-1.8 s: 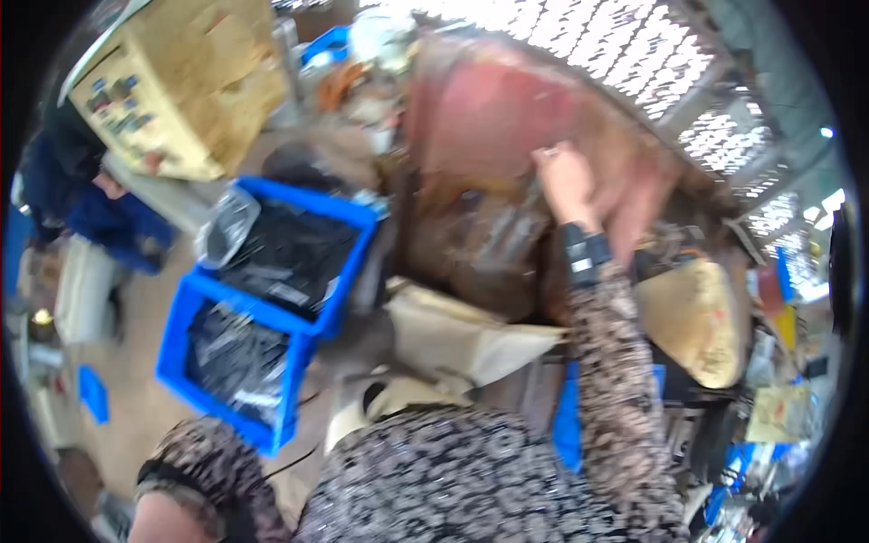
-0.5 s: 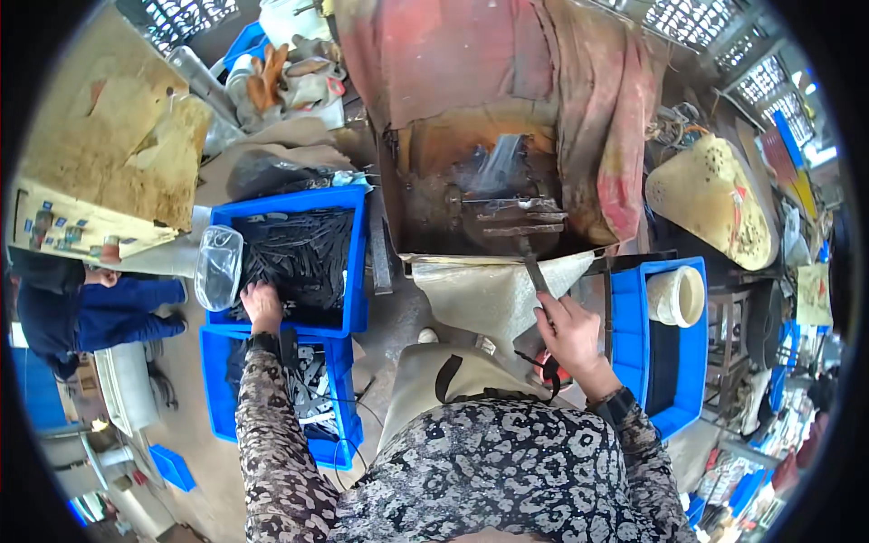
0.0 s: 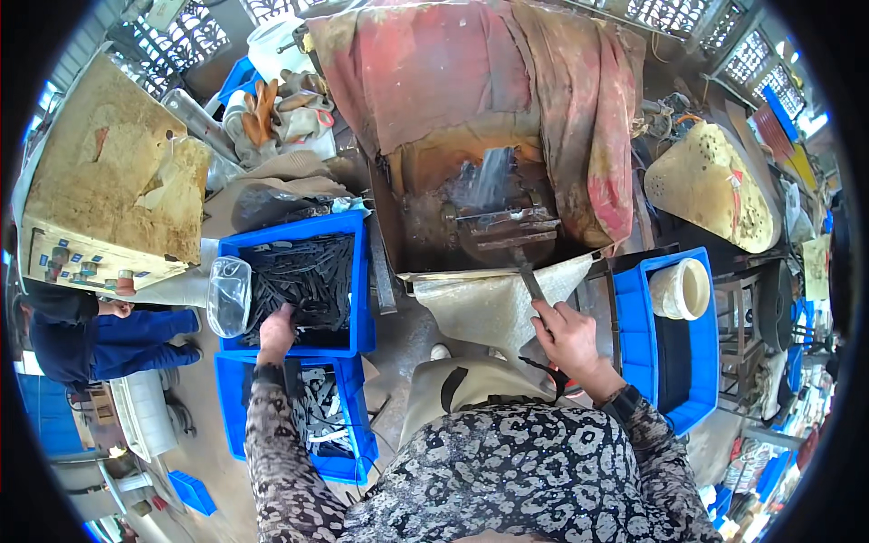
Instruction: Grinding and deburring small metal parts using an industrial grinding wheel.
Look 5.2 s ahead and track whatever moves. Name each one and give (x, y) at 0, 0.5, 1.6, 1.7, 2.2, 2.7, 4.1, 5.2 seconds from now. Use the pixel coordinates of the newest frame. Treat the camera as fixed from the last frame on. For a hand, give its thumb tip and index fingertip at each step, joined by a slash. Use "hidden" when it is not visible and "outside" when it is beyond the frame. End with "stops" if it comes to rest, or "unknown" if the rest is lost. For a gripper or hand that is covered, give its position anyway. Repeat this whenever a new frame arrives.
hinged metal clamp with lever handle: (516, 247) (532, 243) (532, 276) (537, 294) (537, 294) (543, 286) (524, 244) (547, 202)
dark flat metal blade blank: hidden hidden hidden hidden (598, 196) hidden (539, 327) (577, 123)
dark flat metal blade blank: (292, 310) (436, 183) hidden hidden hidden hidden (499, 207) hidden
left hand: (291, 319)/(293, 313) (423, 213)/(427, 184) (487, 222)/(483, 220) (482, 213)/(478, 211) (541, 250)/(541, 237) (496, 223)/(497, 217) (470, 217)/(489, 207) (467, 253)/(470, 232)
right hand: (541, 321)/(541, 307) (538, 319)/(537, 306) (569, 322)/(565, 305) (582, 297)/(581, 280) (585, 189)/(571, 188) (582, 324)/(584, 308) (545, 332)/(541, 312) (565, 125)/(567, 117)

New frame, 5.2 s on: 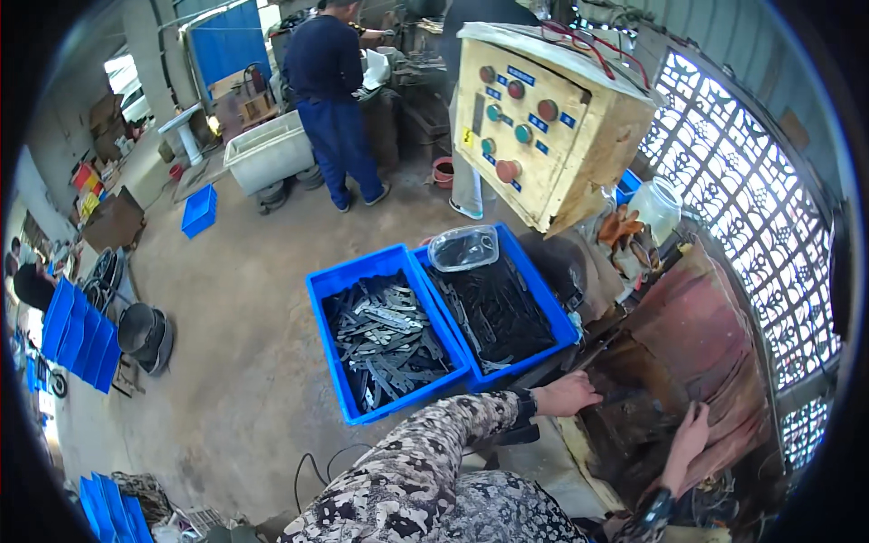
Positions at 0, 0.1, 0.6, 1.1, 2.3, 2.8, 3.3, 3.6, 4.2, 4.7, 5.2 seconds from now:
dark flat metal blade blank: (698, 411) (705, 395) (713, 380) hidden (621, 452) (623, 451) (620, 457) (623, 453) (623, 451) (621, 457) (616, 440)
dark flat metal blade blank: hidden hidden hidden hidden hidden hidden hidden hidden (401, 326) (478, 300) (524, 299)
left hand: (581, 404)/(597, 398) (585, 406)/(599, 398) (593, 410)/(593, 404) (589, 411)/(588, 405) (408, 357)/(414, 352) (398, 359)/(404, 354) (407, 359)/(411, 350) (406, 354)/(405, 352) (400, 331)/(400, 329) (476, 312)/(478, 310) (523, 302)/(533, 303)
right hand: (694, 406)/(697, 405) (703, 391)/(705, 393) (709, 375)/(712, 377) (683, 408)/(686, 408) (619, 453)/(621, 456) (621, 451)/(624, 454) (617, 457)/(620, 461) (620, 454)/(623, 456) (619, 453)/(623, 456) (617, 459)/(619, 462) (613, 445)/(615, 449)

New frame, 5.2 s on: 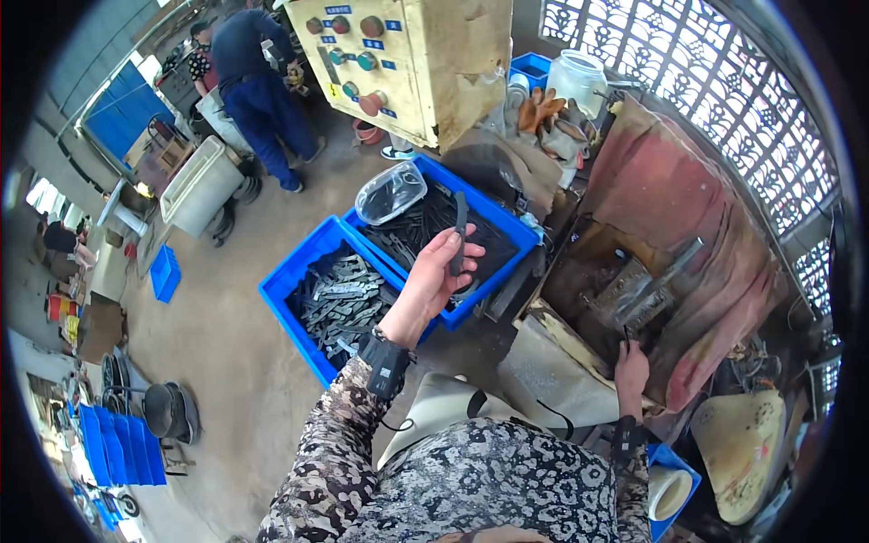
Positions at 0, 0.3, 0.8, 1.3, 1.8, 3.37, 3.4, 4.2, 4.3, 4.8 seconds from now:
hinged metal clamp with lever handle: (649, 295) (649, 295) (649, 295) (649, 301) (653, 301) (661, 306) (661, 308) (641, 293) (654, 309) (638, 340)
dark flat metal blade blank: (626, 339) (627, 344) (614, 319) (697, 262) (700, 241) (716, 248) (716, 250) hidden hidden hidden
dark flat metal blade blank: (459, 231) (526, 262) (594, 285) (596, 301) (592, 304) hidden hidden hidden hidden hidden
left hand: (457, 235)/(471, 231) (534, 275)/(539, 270) (586, 284)/(588, 270) (575, 312)/(576, 308) (580, 309)/(578, 308) (596, 322)/(594, 323) (595, 322)/(594, 322) (577, 311)/(573, 311) (590, 312)/(586, 312) (597, 323)/(595, 320)
right hand: (624, 345)/(628, 348) (622, 341)/(624, 341) (602, 323)/(599, 323) (688, 263)/(695, 255) (697, 240)/(702, 253) (712, 247)/(717, 262) (712, 247)/(717, 261) (696, 230)/(699, 237) (711, 240)/(715, 249) (711, 286)/(713, 289)

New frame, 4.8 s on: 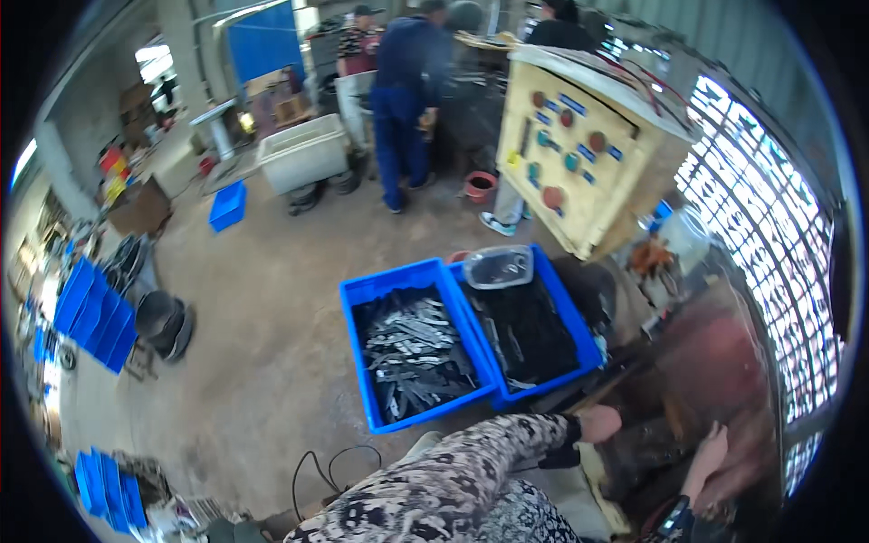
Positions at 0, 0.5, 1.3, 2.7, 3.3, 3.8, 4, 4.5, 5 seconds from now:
hinged metal clamp with lever handle: (639, 457) (612, 482) (623, 449) (627, 440) (645, 437) (664, 431) (667, 425) stops
dark flat metal blade blank: hidden hidden (635, 479) (569, 489) (669, 472) (724, 398) (726, 392) (659, 469) (635, 479)
left hand: (609, 433)/(608, 430) (612, 433)/(615, 432) (611, 394)/(603, 394) (603, 414)/(615, 420) (603, 420)/(616, 418) (597, 428)/(605, 428) stops
right hand: (716, 425)/(716, 429) (573, 524)/(592, 514) (623, 473)/(624, 469) (562, 498)/(577, 487) (665, 466)/(676, 461) (719, 394)/(723, 396) (721, 390)/(725, 391) (657, 465)/(661, 463) (632, 478)/(634, 479)

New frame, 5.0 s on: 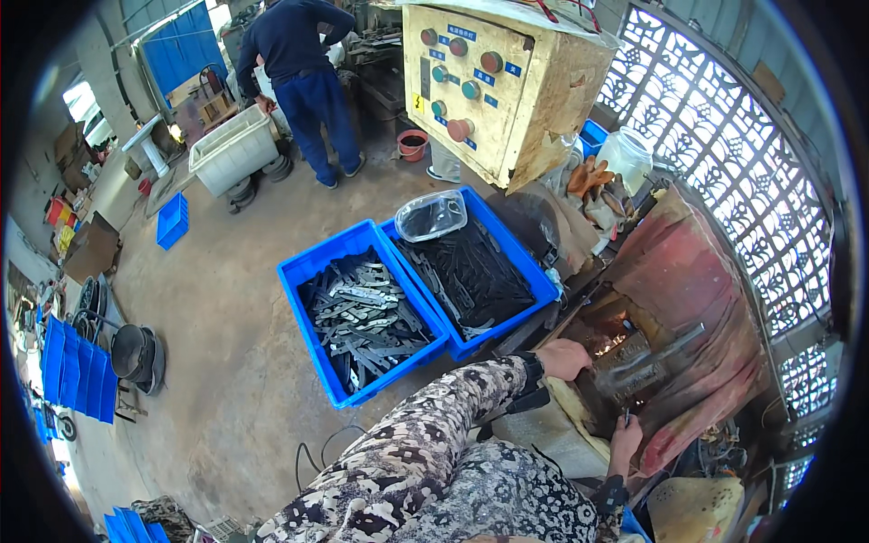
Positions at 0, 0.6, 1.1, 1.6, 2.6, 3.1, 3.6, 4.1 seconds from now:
dark flat metal blade blank: (626, 418) (625, 418) (625, 416) (624, 425) (625, 420) (637, 401) (652, 400) (698, 321)
dark flat metal blade blank: hidden hidden hidden hidden hidden (386, 278) (350, 270) (395, 279)
left hand: (573, 370)/(583, 370) (574, 371)/(584, 371) (574, 370)/(585, 369) (524, 342)/(529, 337) (405, 310)/(411, 304) (381, 291)/(384, 288) (359, 271)/(358, 279) (396, 287)/(402, 284)
right hand: (622, 417)/(626, 419) (622, 418)/(624, 421) (622, 417)/(624, 420) (620, 423)/(623, 425) (620, 419)/(624, 420) (627, 406)/(627, 396) (645, 405)/(644, 395) (698, 319)/(706, 318)

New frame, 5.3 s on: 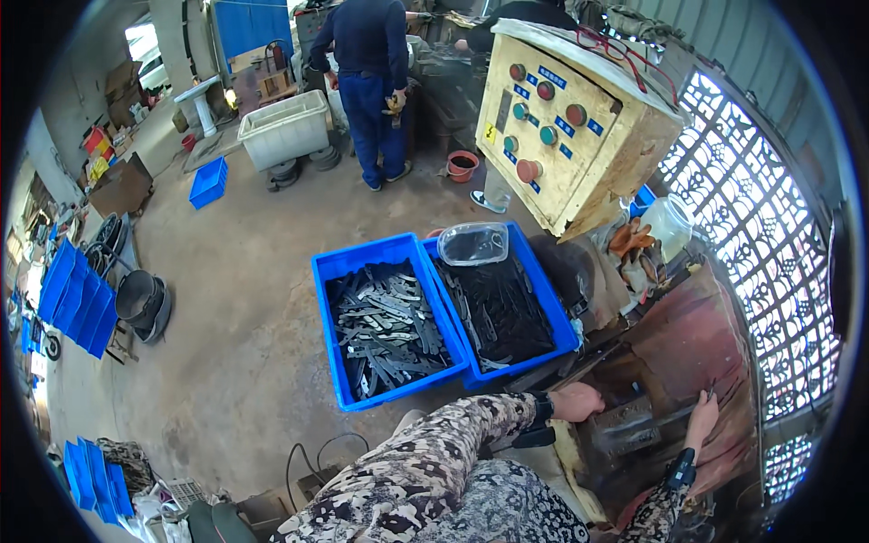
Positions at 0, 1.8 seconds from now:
left hand: (588, 412)/(593, 411) (578, 418)/(577, 419)

